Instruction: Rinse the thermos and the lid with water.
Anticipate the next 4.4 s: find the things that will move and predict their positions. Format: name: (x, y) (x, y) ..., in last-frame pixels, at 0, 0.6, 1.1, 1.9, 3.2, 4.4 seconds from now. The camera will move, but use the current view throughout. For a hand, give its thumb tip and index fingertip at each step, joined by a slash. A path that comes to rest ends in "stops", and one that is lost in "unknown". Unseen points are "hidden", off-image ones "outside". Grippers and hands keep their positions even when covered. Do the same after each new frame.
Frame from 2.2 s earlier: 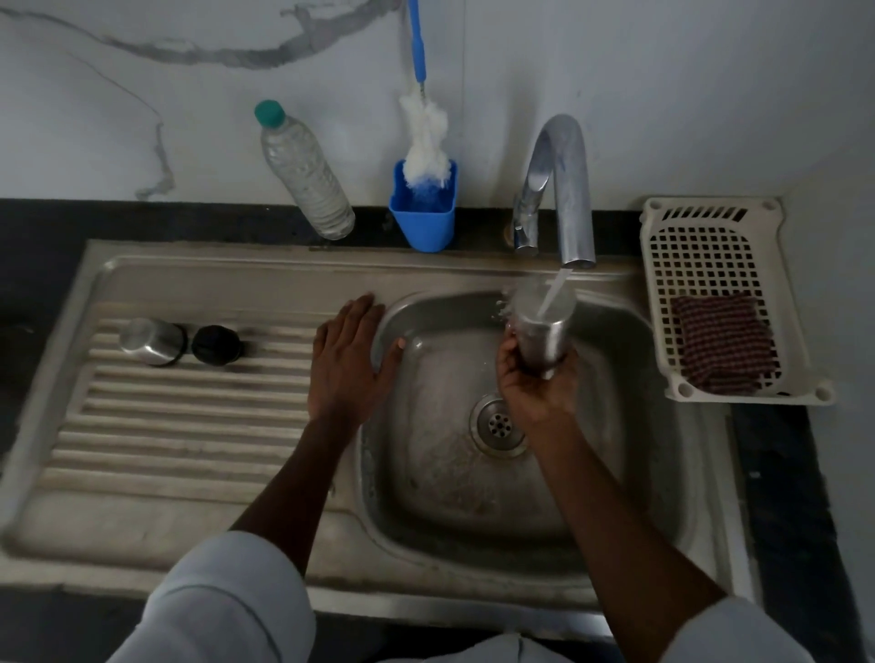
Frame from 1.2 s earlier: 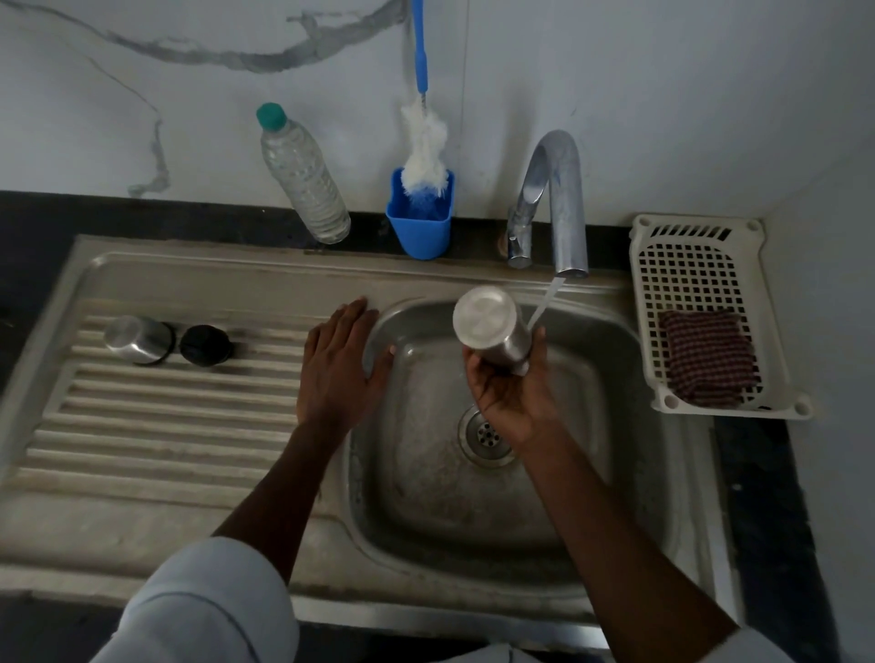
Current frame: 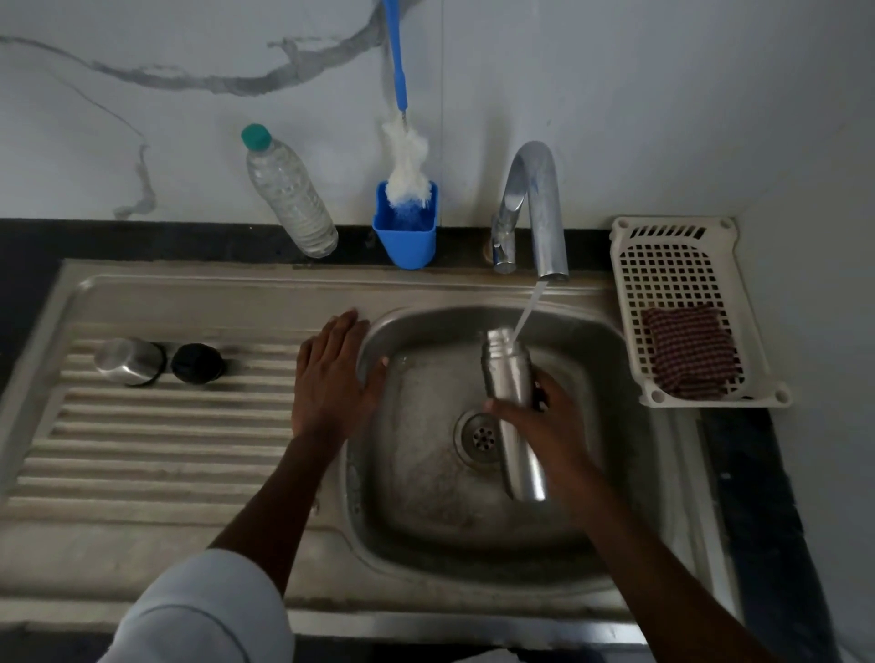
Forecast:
stainless steel thermos body: (514, 416) (533, 316) (488, 372) (507, 351) (488, 368) (501, 424)
right hand: (486, 402)/(514, 369) (570, 328)/(526, 324) (516, 341)/(472, 353) (486, 387)/(511, 341) (526, 352)/(493, 359) (476, 407)/(515, 372)

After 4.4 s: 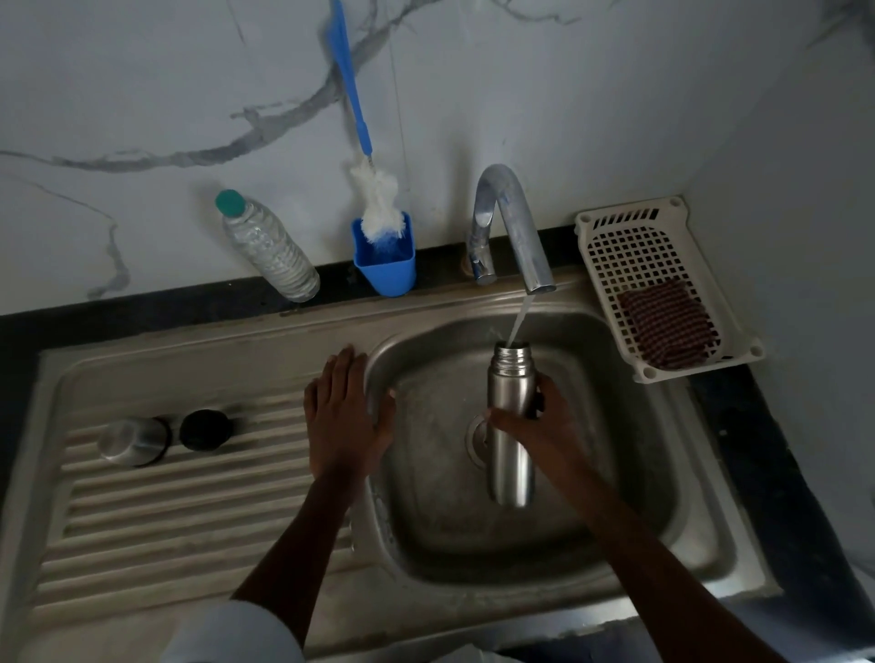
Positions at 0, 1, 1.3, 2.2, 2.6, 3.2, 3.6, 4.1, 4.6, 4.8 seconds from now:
stainless steel thermos body: (511, 427) (507, 358) (491, 368) (531, 331) (489, 373) (548, 410) (488, 407) (437, 412) (149, 524) outside
left hand: (389, 392)/(358, 358) (390, 392)/(358, 358) (389, 393)/(357, 358) (388, 394)/(358, 358) (383, 363)/(378, 348) (488, 294)/(480, 251) (528, 452)/(483, 385) (487, 430)/(411, 376) (148, 502)/(70, 493) outside
right hand: (486, 415)/(515, 374) (489, 400)/(496, 352) (505, 350)/(498, 354) (531, 331)/(496, 321) (525, 340)/(475, 352) (549, 403)/(508, 415) (531, 409)/(472, 451) (523, 424)/(530, 421) (417, 467)/(416, 439) (305, 493)/(293, 469)

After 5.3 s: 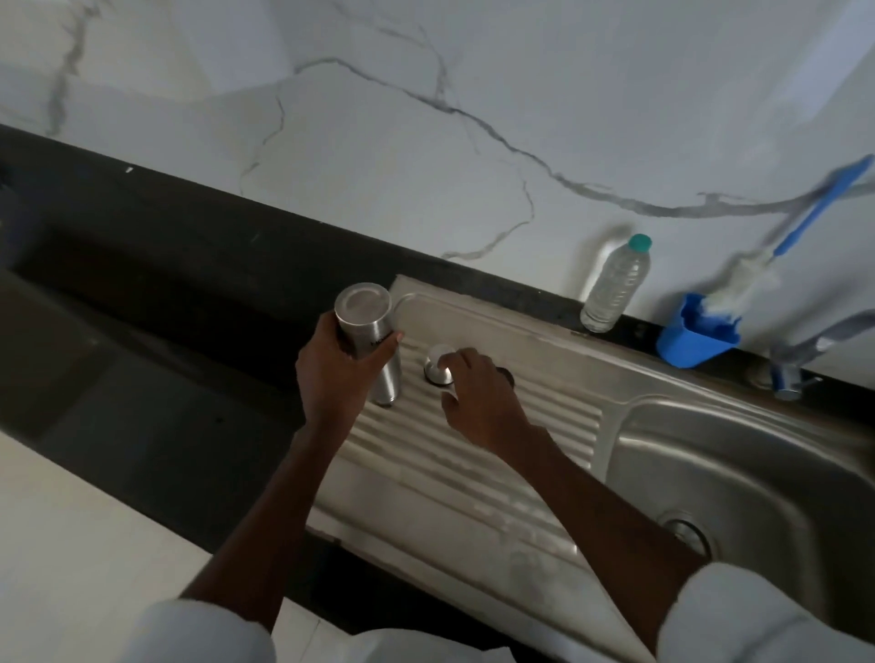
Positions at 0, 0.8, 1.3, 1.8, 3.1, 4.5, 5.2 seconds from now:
stainless steel thermos body: (372, 342) (372, 341) (382, 340) (379, 344) (360, 377) stops
steel cup lid with black lining: (440, 365) (436, 375) (428, 375) (429, 382) (743, 481) (728, 478) (724, 486)
left hand: (400, 334)/(357, 314) (382, 329)/(337, 304) (397, 340)/(347, 295) (401, 352)/(346, 302) (736, 415)/(730, 413) (718, 409)/(720, 390) (621, 433)/(617, 397)
right hand: (446, 397)/(443, 365) (442, 392)/(420, 362) (437, 393)/(416, 356) (436, 402)/(418, 363) (749, 477)/(751, 466) (737, 494)/(763, 462) (728, 508)/(735, 472)

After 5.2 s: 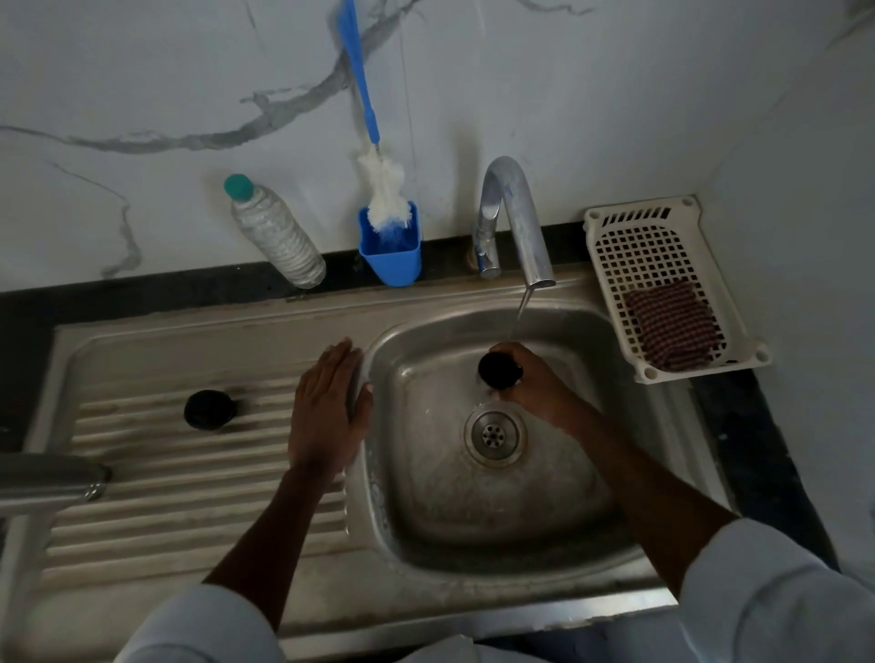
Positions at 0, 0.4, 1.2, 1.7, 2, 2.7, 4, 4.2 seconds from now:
steel cup lid with black lining: (499, 370) (495, 362) (491, 369) (490, 363) (485, 348) (509, 352) (492, 360) (506, 348)
right hand: (492, 399)/(491, 361) (491, 342)/(482, 356) (496, 353)/(464, 368) (480, 377)/(490, 344) (478, 354)/(482, 342) (491, 370)/(505, 331) (505, 345)/(469, 361) (514, 337)/(479, 353)

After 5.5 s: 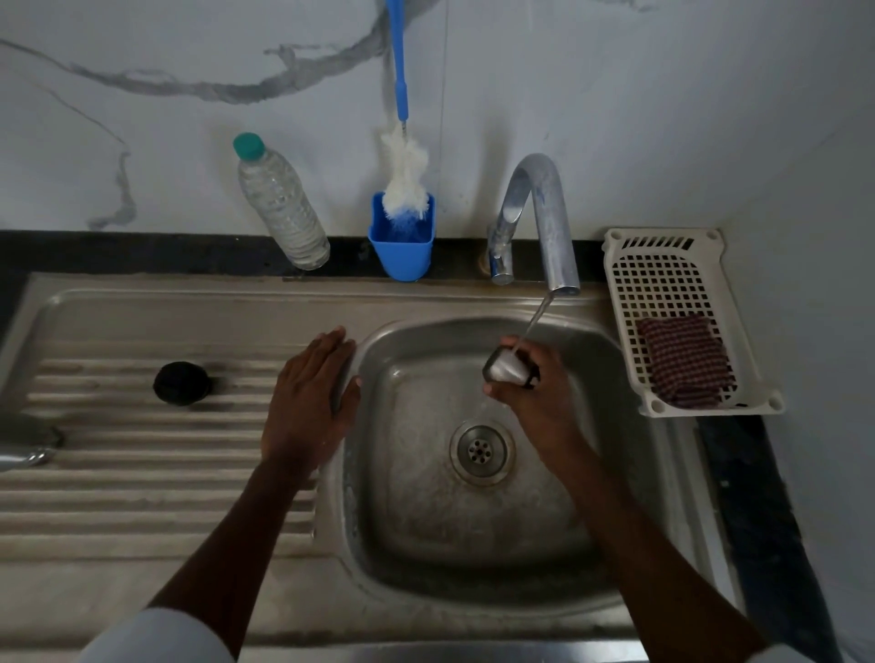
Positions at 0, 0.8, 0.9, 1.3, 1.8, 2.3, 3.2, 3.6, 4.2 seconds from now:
steel cup lid with black lining: (507, 368) (490, 346) (503, 346) (511, 372) (515, 354) (514, 350) (509, 340) (489, 363) (508, 353)
left hand: (354, 379)/(345, 343) (354, 384)/(345, 343) (354, 384)/(345, 343) (355, 384)/(345, 342) (354, 384)/(345, 343) (353, 384)/(346, 343) (354, 385)/(346, 343) (360, 384)/(346, 343) (398, 275)/(426, 272)
right hand: (485, 384)/(503, 341) (461, 360)/(491, 323) (469, 350)/(499, 328) (485, 388)/(512, 347) (539, 338)/(511, 342) (504, 360)/(519, 328) (526, 334)/(488, 342) (505, 348)/(485, 362) (491, 379)/(509, 321)

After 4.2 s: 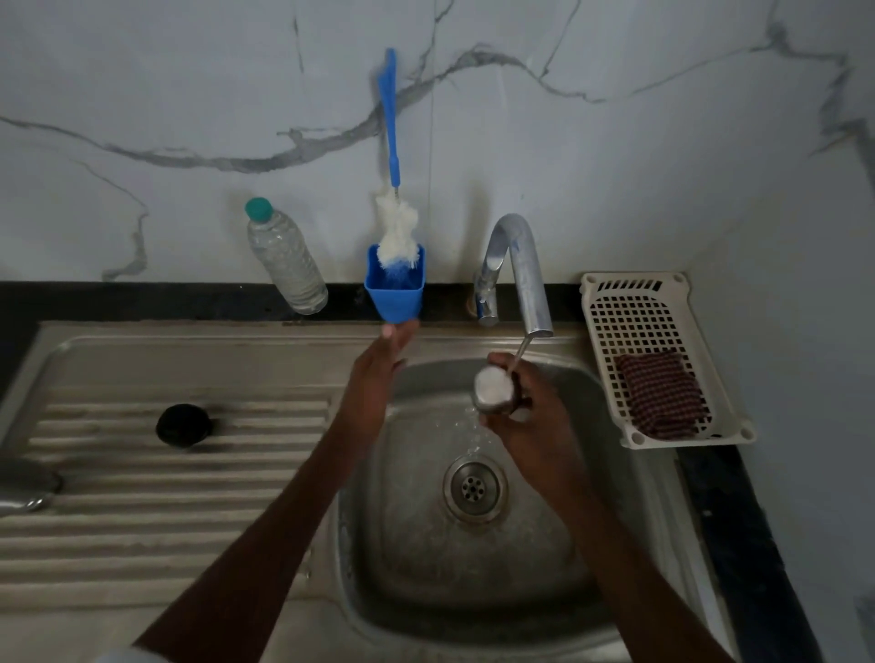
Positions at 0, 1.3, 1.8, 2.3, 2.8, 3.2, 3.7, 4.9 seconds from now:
steel cup lid with black lining: (495, 390) (382, 493) (115, 495) (97, 491) stops
black thermos stopper: (185, 425) (185, 425) (185, 425) (185, 425) (185, 429) (273, 511) (463, 447) (490, 394)
left hand: (392, 320)/(417, 316) (194, 568)/(192, 526) (48, 608)/(31, 570) (49, 591)/(43, 581) (40, 596)/(38, 578) (63, 599)/(38, 565) (384, 422)/(393, 412) (492, 312)/(499, 318)
right hand: (480, 415)/(495, 360) (352, 514)/(389, 481) (83, 544)/(105, 485) (79, 527)/(87, 447) (187, 465)/(165, 439) (289, 474)/(264, 513) (475, 439)/(455, 437) (469, 408)/(484, 381)

